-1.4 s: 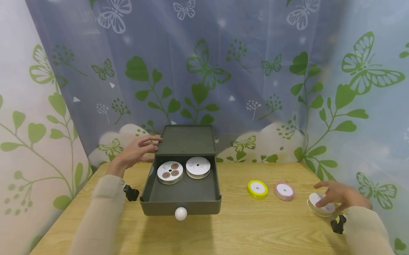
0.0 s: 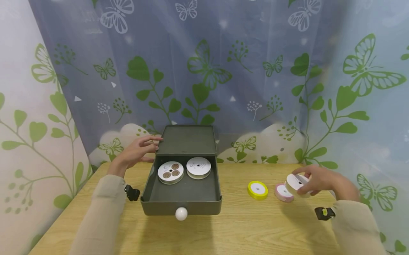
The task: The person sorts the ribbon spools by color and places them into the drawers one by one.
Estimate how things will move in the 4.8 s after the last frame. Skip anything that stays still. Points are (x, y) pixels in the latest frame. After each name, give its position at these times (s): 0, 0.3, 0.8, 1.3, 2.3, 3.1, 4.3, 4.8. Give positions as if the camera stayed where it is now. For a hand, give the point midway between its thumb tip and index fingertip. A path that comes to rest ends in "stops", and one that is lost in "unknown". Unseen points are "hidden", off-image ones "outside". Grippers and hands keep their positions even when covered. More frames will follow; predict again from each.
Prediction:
white ribbon spool: (298, 186) (287, 177) (268, 167) (249, 164) (210, 166) (190, 174) (192, 183) (191, 185)
right hand: (291, 180) (280, 174) (261, 166) (244, 164) (207, 166) (188, 172) (189, 181) (188, 183)

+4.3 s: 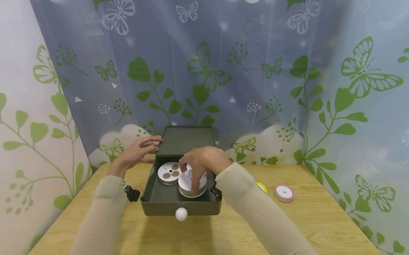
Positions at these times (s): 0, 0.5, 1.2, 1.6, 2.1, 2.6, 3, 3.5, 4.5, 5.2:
right hand: (189, 181) (188, 183) (189, 180) (192, 178) (197, 187) (190, 216) (187, 221) (185, 216) (182, 213) (183, 202)

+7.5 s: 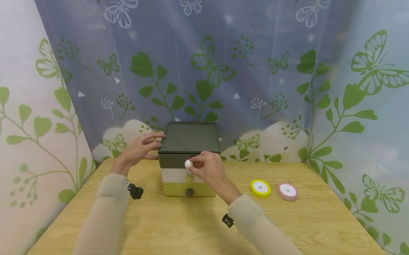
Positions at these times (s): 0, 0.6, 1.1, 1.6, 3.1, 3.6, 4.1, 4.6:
white drawer with yellow-green knob: (187, 176) (187, 176) (187, 176) (188, 175) (187, 179) (188, 182) (188, 186) (188, 189)
right hand: (190, 163) (191, 162) (193, 174) (190, 177) (188, 184) (188, 190) (188, 196) (188, 202)

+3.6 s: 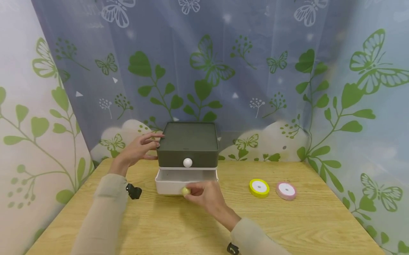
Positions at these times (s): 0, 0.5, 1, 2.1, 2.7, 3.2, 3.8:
white drawer with yellow-green knob: (187, 182) (186, 185) (186, 189) stops
right hand: (187, 190) (186, 196) (187, 202) (224, 171) (246, 180) (252, 187) (249, 188)

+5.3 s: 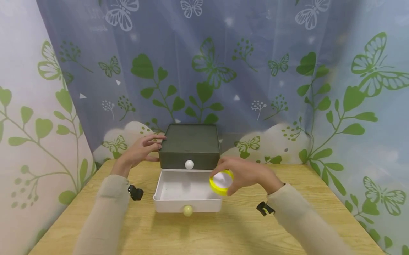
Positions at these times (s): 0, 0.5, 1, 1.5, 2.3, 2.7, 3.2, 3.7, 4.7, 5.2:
yellow ribbon spool: (222, 181) (208, 182) (203, 183) (200, 186) (197, 192) stops
right hand: (218, 184) (206, 184) (202, 186) (198, 188) (198, 190) (199, 185) (197, 185) (197, 196) (192, 209) (189, 210)

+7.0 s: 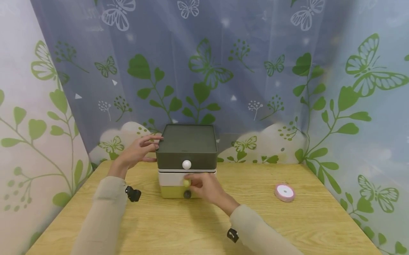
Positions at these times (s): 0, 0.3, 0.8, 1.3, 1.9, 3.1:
yellow-green drawer with dark knob: (185, 192) (185, 192) (185, 192) (185, 192) (186, 191) (185, 202)
right hand: (188, 180) (187, 177) (189, 180) (191, 190) (188, 192) (186, 209)

